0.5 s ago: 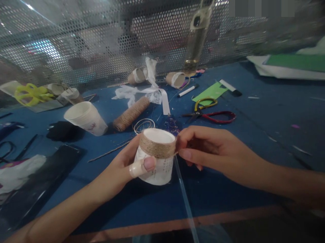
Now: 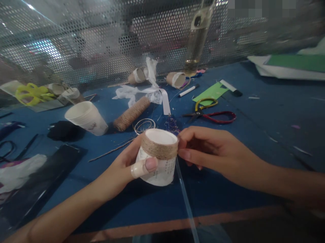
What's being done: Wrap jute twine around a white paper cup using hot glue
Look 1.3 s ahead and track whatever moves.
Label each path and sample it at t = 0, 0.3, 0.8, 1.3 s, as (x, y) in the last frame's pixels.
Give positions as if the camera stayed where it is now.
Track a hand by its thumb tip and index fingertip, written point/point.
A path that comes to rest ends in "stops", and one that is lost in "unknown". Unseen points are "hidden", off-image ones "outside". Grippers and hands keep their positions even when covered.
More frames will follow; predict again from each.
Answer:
left hand: (155, 154)/(161, 135) (153, 156)/(161, 135) (155, 155)/(165, 137) (139, 147)/(170, 152)

